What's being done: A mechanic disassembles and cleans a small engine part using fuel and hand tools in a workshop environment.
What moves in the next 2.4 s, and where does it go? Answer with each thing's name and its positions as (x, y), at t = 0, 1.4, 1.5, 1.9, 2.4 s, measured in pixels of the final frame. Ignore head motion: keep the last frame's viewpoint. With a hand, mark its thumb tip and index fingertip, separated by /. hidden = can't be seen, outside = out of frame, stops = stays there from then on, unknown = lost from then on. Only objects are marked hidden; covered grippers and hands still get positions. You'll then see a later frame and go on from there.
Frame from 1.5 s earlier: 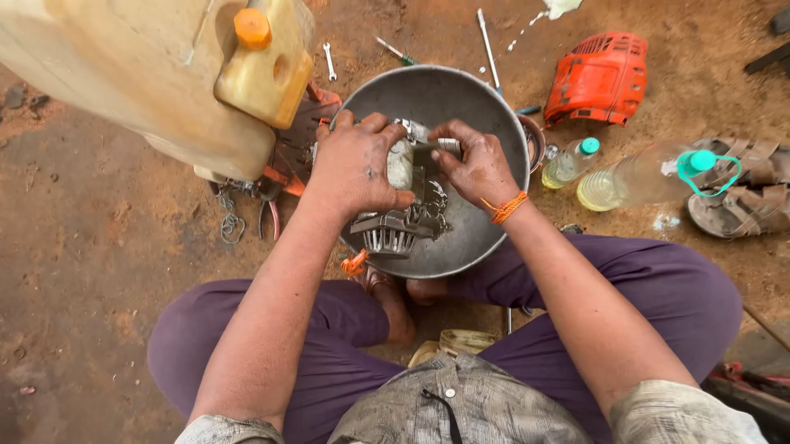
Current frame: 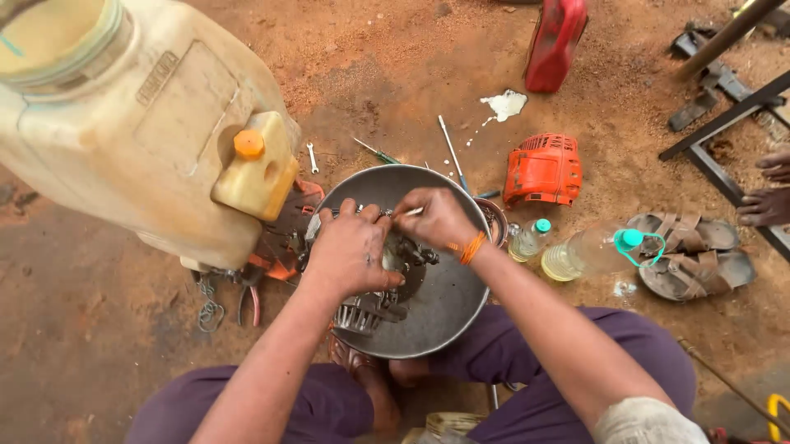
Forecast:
small thin cleaning brush: (407, 213) (414, 240) (411, 243) (417, 251) (397, 267)
left hand: (394, 286)/(379, 230) (380, 283)/(371, 225) (380, 284)/(366, 227) (374, 284)/(363, 221) (363, 278)/(353, 220)
right hand: (401, 212)/(402, 206) (413, 242)/(417, 239) (409, 245)/(416, 240) (413, 278)/(406, 267) (397, 272)/(392, 266)

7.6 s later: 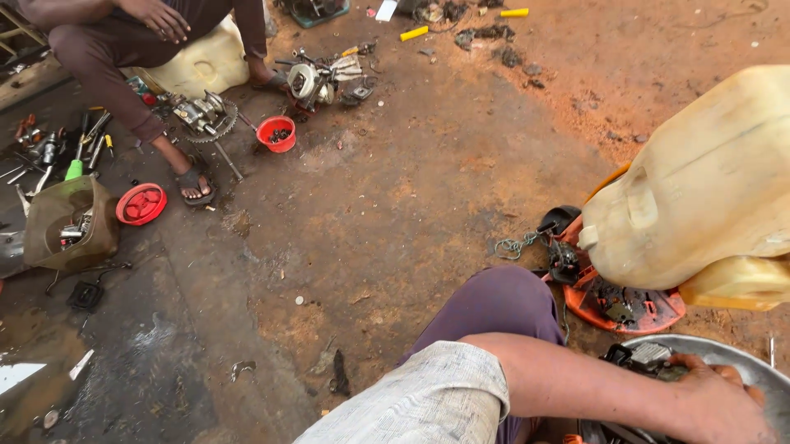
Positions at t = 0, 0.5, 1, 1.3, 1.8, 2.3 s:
small metal engine with orange starter handle: (642, 368) (647, 372) outside outside outside outside
left hand: outside/(748, 433) outside/(768, 434) outside/(762, 420) outside/(715, 401) outside/(735, 394) outside/(749, 392)

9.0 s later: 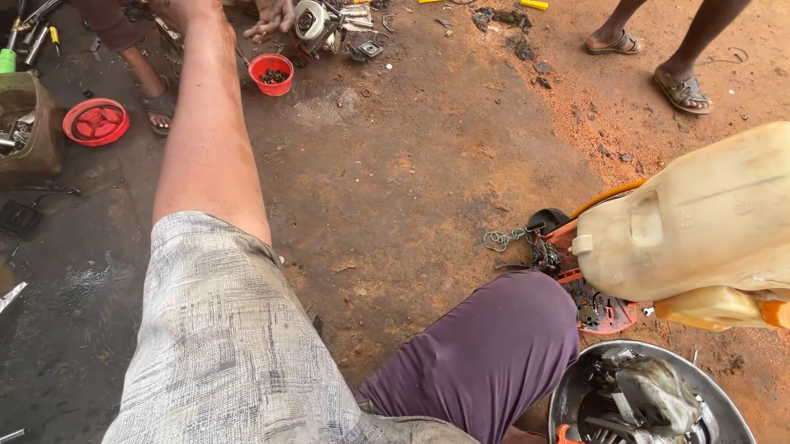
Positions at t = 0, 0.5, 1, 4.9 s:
small metal engine with orange starter handle: (639, 398) (639, 398) (639, 398) (627, 424)

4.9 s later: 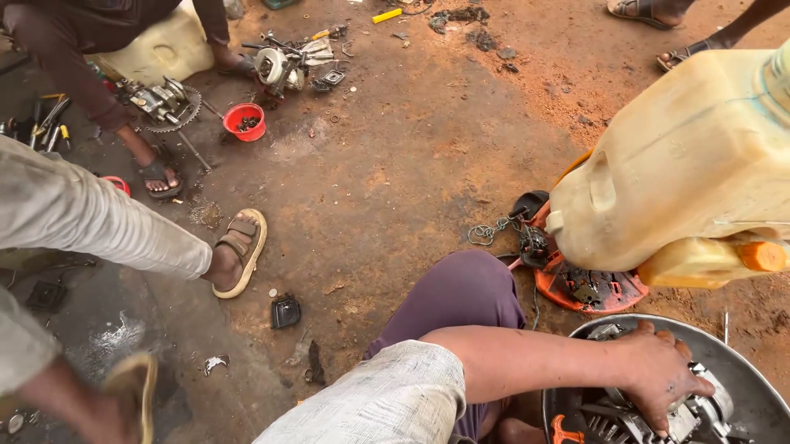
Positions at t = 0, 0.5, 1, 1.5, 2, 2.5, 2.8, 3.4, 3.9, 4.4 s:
small metal engine with orange starter handle: (648, 409) (669, 429) (674, 440) (683, 436) (680, 435) (678, 441) (678, 439) (688, 442) (659, 434) (621, 407)
small thin cleaning brush: hidden outside outside outside outside outside outside outside (690, 442) (665, 422)
left hand: (656, 438)/(714, 399) (646, 439)/(702, 378) outside/(722, 408) outside/(723, 407) outside/(720, 407) (650, 443)/(723, 409) outside/(720, 411) outside/(726, 414) (634, 433)/(707, 422) (607, 409)/(671, 393)

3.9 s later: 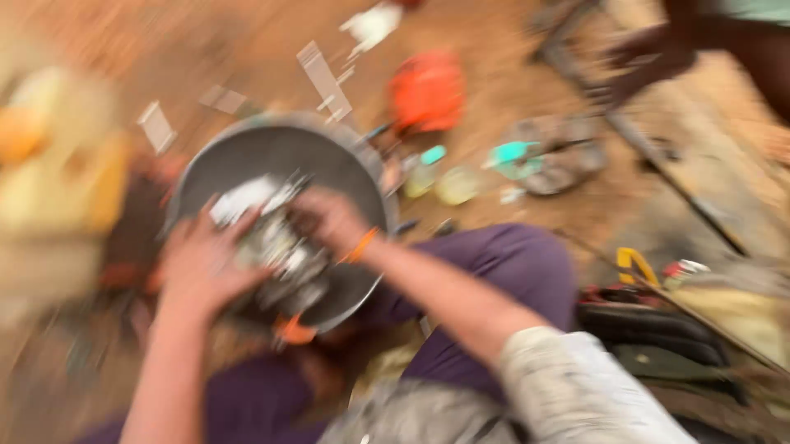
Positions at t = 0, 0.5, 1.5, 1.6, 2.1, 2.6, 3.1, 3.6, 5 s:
small metal engine with orange starter handle: (272, 247) (264, 257) (266, 283) (254, 272) (277, 264) (248, 237) (251, 239) (248, 247) (285, 178)
small thin cleaning brush: (284, 213) (270, 229) hidden hidden hidden (293, 191) (276, 186) (241, 230) hidden
left hand: (269, 274)/(253, 210) (265, 273)/(249, 210) (281, 227)/(267, 210) (275, 222)/(263, 205) (286, 216)/(268, 179) (236, 222)/(201, 185) (215, 206)/(203, 189) (201, 195)/(203, 184) (279, 183)/(259, 140)
right hand: (295, 224)/(280, 207) (286, 225)/(273, 215) (303, 245)/(294, 234) (299, 232)/(294, 219) (311, 223)/(302, 211) (302, 197)/(293, 187) (283, 196)/(274, 185) (249, 225)/(230, 215) (239, 170)/(220, 165)

